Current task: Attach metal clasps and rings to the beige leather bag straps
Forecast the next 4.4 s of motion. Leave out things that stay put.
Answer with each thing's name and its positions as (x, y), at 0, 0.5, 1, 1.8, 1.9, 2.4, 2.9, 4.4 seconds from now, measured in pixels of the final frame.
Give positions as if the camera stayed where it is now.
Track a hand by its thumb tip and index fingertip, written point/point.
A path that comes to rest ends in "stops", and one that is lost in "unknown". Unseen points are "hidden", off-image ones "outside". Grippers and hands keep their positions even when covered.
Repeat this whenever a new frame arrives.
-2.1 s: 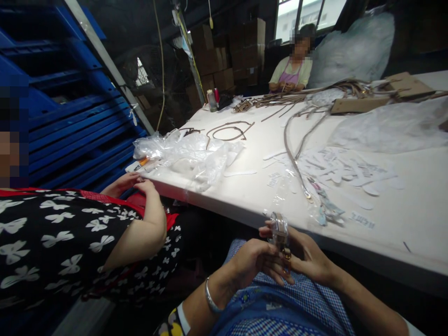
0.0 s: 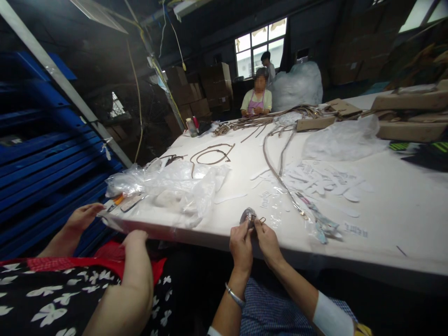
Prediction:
coiled strap with gold clasp in clear plastic: (248, 219) (254, 222) (258, 223) (260, 223) (260, 223) (260, 223) (260, 223) (251, 217)
small white paper strip: hidden hidden hidden hidden hidden hidden (349, 218) (270, 233)
left hand: (249, 230)/(250, 219) (258, 233)/(262, 224) (253, 238)/(263, 226) (254, 232)/(264, 226) (254, 232)/(264, 226) (255, 232)/(263, 225) (255, 232)/(262, 225) (251, 221)/(250, 214)
right hand: (255, 219)/(248, 224) (263, 224)/(256, 213) (268, 226)/(261, 215) (355, 208)/(335, 206) (356, 208)/(335, 205) (346, 209)/(331, 204) (347, 209)/(333, 213) (267, 228)/(270, 237)

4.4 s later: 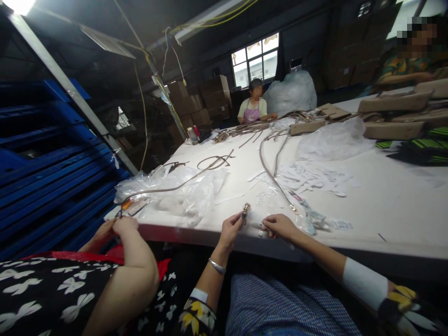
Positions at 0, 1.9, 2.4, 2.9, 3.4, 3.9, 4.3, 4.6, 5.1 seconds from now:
coiled strap with gold clasp in clear plastic: (246, 213) hidden hidden hidden (256, 215) stops
small white paper strip: (264, 227) hidden hidden (266, 229) (262, 222) (258, 215) (255, 216) (257, 215) hidden

